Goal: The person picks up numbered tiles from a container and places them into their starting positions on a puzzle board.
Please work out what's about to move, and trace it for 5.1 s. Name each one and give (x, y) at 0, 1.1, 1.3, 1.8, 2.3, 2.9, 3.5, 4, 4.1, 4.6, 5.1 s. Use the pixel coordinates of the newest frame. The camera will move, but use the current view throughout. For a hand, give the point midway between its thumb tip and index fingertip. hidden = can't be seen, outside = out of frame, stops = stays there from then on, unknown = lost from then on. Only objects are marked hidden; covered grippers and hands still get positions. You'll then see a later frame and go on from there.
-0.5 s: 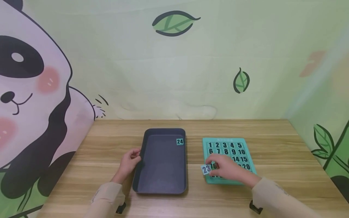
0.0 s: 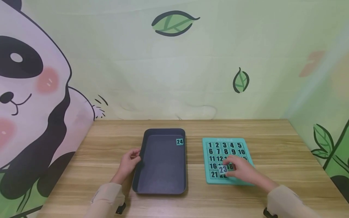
teal number 23 tile: (223, 170) (232, 175) stops
teal number 24 tile: (179, 142) (179, 142) (179, 142) (179, 142) (179, 142) (180, 142) (178, 143) (177, 144) (177, 145) (183, 147) (197, 156)
right hand: (218, 165) (225, 170) (224, 169) (209, 159) (184, 145) (176, 140) (177, 140) (176, 141) (176, 142) (180, 144) (194, 152)

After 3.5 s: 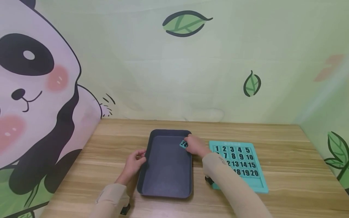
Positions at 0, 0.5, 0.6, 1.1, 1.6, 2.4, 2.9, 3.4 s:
teal number 24 tile: (184, 145) (183, 146) (183, 147) (189, 150) (204, 160) (238, 170) (248, 178) (248, 181)
right hand: (182, 142) (181, 143) (181, 144) (186, 147) (200, 156) (232, 166) (241, 173) (240, 176)

